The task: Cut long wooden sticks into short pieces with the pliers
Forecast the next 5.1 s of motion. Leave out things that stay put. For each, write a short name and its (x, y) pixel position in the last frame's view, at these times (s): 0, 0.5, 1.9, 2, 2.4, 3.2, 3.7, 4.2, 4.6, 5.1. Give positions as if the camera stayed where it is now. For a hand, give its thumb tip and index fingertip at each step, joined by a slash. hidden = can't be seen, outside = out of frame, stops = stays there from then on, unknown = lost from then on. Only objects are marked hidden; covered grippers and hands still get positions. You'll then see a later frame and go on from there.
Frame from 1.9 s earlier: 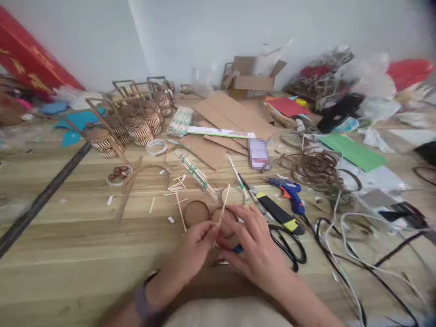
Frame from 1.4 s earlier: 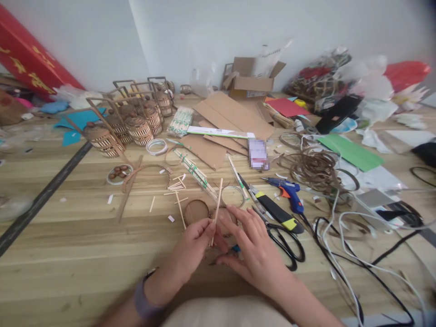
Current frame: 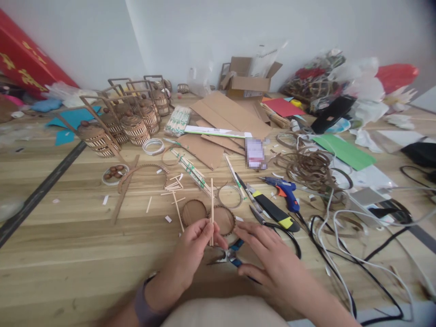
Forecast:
blue-handled pliers: (232, 257) (237, 259) (239, 246) (238, 246) (231, 241) (234, 245) stops
thin wooden stick with short measuring piece: (212, 213) (209, 212) (217, 223) (219, 224) (224, 225) (226, 228) stops
left hand: (218, 220)/(219, 237) (214, 219)/(215, 235) (215, 231)/(217, 254) (217, 233)/(219, 254) (222, 236)/(225, 260) (224, 240)/(221, 265) (222, 239)/(221, 263) (225, 234)/(227, 256) (226, 235)/(226, 256) (223, 236)/(221, 257)
right hand: (237, 264)/(232, 233) (246, 284)/(234, 243) (252, 265)/(242, 266) (251, 266)/(240, 265) (243, 264)/(231, 259) (247, 271)/(234, 263) (250, 275)/(231, 262) (251, 277)/(230, 261) (254, 277)/(233, 264) (244, 271)/(228, 260)

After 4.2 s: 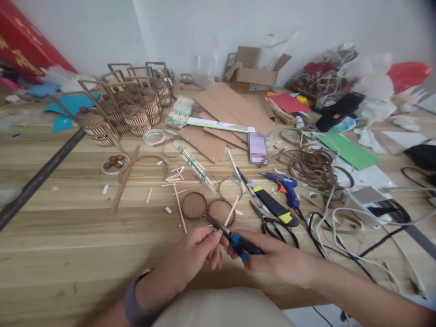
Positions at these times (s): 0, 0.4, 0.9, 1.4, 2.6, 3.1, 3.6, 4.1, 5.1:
blue-handled pliers: (235, 240) (236, 240) (234, 238) (228, 255) (234, 256) stops
thin wooden stick with short measuring piece: (226, 223) (227, 223) (226, 222) (210, 211) (214, 222) (215, 255) (204, 258) (167, 249) (201, 238)
left hand: (227, 227)/(227, 248) (228, 227)/(226, 247) (225, 228)/(221, 248) (211, 218)/(212, 233) (202, 227)/(210, 233) (232, 243)/(225, 255) (204, 263)/(202, 278) (163, 249)/(171, 264) (205, 245)/(209, 262)
right hand: (251, 268)/(230, 252) (253, 268)/(233, 255) (244, 262)/(228, 251) (230, 264)/(223, 241) (223, 217)/(223, 225) (224, 254)/(223, 259) outside unknown

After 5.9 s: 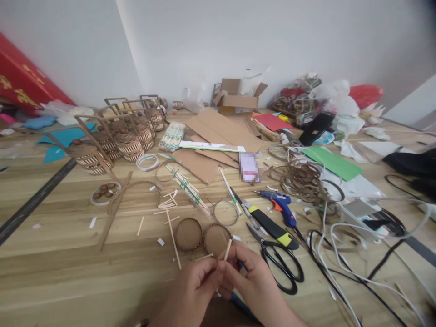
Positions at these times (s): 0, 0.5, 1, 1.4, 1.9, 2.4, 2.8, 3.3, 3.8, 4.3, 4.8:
blue-handled pliers: (236, 295) (236, 295) (226, 298) (234, 290) (213, 267) (208, 258) (211, 263) (208, 270) (198, 269) (192, 268) (202, 269)
thin wooden stick with short measuring piece: (225, 257) (208, 247) (189, 245) (188, 250) (199, 256) (198, 250) (198, 250) (200, 256) (205, 258) (209, 263) (210, 264)
left hand: (230, 264)/(233, 282) (215, 249)/(214, 263) (194, 248)/(196, 258) (192, 251)/(195, 258) (205, 256)/(207, 272) (204, 250)/(204, 268) (204, 250)/(204, 268) (207, 255)/(206, 274) (212, 260)/(208, 282) (216, 265)/(215, 287) (217, 265)/(217, 287)
right hand: (219, 263)/(222, 272) (243, 316)/(235, 280) (244, 307)/(230, 275) (253, 298)/(246, 294) (248, 296)/(239, 287) (243, 292)/(236, 287) (246, 298)/(239, 291) (245, 300)/(234, 289) (239, 296)/(223, 282) (236, 296)/(224, 285) (240, 297)/(228, 292)

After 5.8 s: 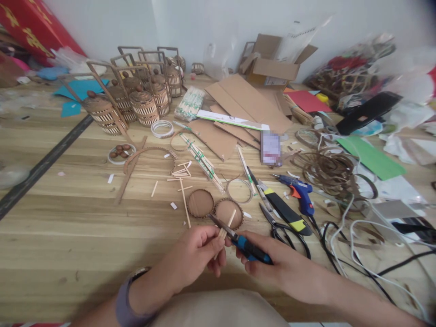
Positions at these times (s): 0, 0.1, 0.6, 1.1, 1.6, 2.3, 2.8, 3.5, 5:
blue-handled pliers: (242, 243) (242, 243) (243, 245) (243, 245) (242, 245) (243, 246) (257, 256) (246, 230) (246, 230)
thin wooden stick with short measuring piece: (225, 232) (226, 233) (226, 236) (227, 236) (227, 233) (227, 235) (197, 217) (227, 234) (224, 240)
left hand: (235, 236)/(225, 254) (235, 236)/(226, 255) (236, 239)/(231, 256) (237, 240)/(232, 259) (236, 235)/(227, 253) (235, 234)/(230, 253) (206, 219)/(204, 232) (218, 235)/(223, 245) (225, 235)/(220, 252)
right hand: (250, 269)/(236, 259) (250, 268)/(238, 259) (257, 274)/(234, 258) (256, 274)/(236, 259) (249, 265)/(235, 257) (255, 272)/(239, 261) (256, 269)/(240, 246) (240, 237)/(230, 225) (236, 234)/(236, 249)

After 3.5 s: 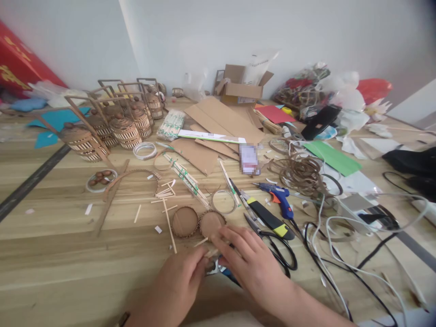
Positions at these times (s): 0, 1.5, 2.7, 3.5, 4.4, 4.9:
thin wooden stick with short measuring piece: (213, 253) (209, 259) (157, 228) hidden hidden hidden
left hand: (204, 255)/(210, 265) (209, 253)/(207, 273) (162, 227)/(163, 238) (151, 211)/(157, 210) (134, 211)/(141, 207) (162, 239)/(166, 234)
right hand: (224, 254)/(214, 241) (220, 251)/(222, 267) (220, 279)/(212, 264) (161, 230)/(156, 226) (150, 236)/(150, 238) (274, 213)/(278, 217)

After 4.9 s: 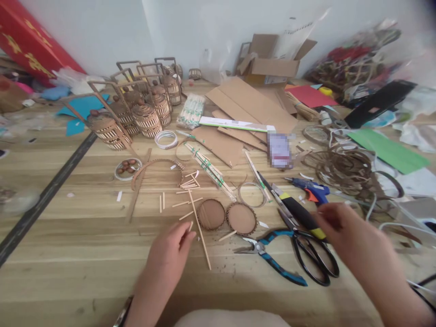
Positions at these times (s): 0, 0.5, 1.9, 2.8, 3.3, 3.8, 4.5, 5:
blue-handled pliers: (267, 249) (267, 249) (267, 249) (267, 249) (267, 249) (267, 249) (266, 255) (284, 276)
long thin wooden stick: (200, 228) (199, 227) (174, 222) (209, 207) (211, 208) (215, 210) (221, 218) (218, 217)
left hand: (190, 231)/(193, 225) (186, 236)/(191, 231) (187, 236)/(189, 242) (219, 230)/(221, 234) (224, 229)/(222, 236) (232, 234)/(232, 238) (230, 242)/(231, 247) (224, 245)/(225, 248)
right hand: (314, 213)/(319, 218) (208, 248)/(210, 250) (206, 237)/(201, 219) (236, 230)/(237, 229) (231, 239)/(219, 229) (225, 248)/(222, 230) (277, 261)/(262, 240) (290, 281)/(276, 270)

